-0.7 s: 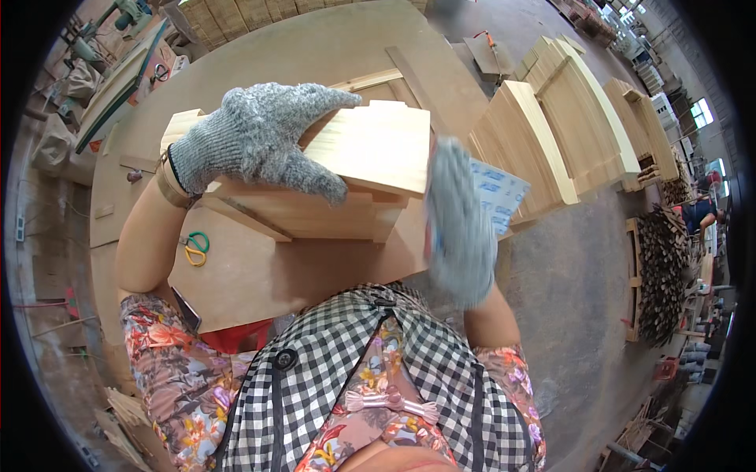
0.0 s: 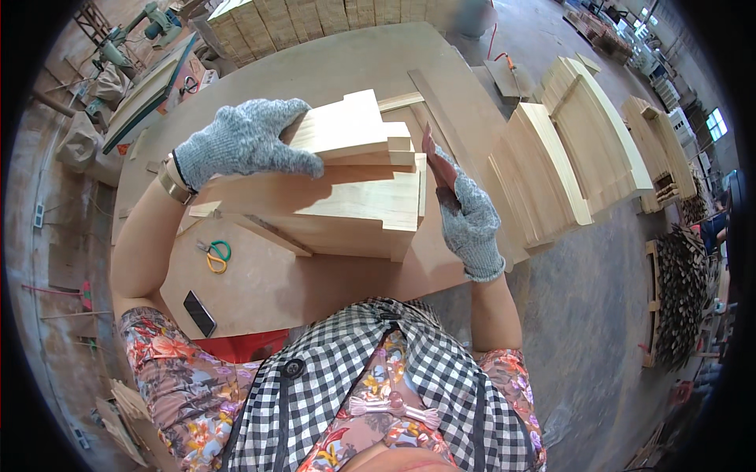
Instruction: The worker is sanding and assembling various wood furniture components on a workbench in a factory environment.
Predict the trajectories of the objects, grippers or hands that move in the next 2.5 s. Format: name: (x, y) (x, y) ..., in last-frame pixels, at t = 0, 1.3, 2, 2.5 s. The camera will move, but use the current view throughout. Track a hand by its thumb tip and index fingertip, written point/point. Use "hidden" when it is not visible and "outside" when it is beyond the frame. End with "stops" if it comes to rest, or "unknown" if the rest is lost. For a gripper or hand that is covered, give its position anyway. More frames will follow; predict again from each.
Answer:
bunch of curved pale wooden boards: (301, 139) (294, 149) (308, 130) (295, 110)
red sandpaper sheet with blue backing: (442, 171) (435, 149) (420, 154) (454, 182)
notched wooden board: hidden (316, 171) (351, 196) (351, 196)
left hand: (318, 167)/(298, 111) (312, 161)/(345, 132) (342, 138)/(355, 109) (297, 130)/(331, 78)
right hand: (448, 193)/(440, 148) (416, 179)/(416, 162) (421, 157)/(419, 139) (466, 159)/(476, 159)

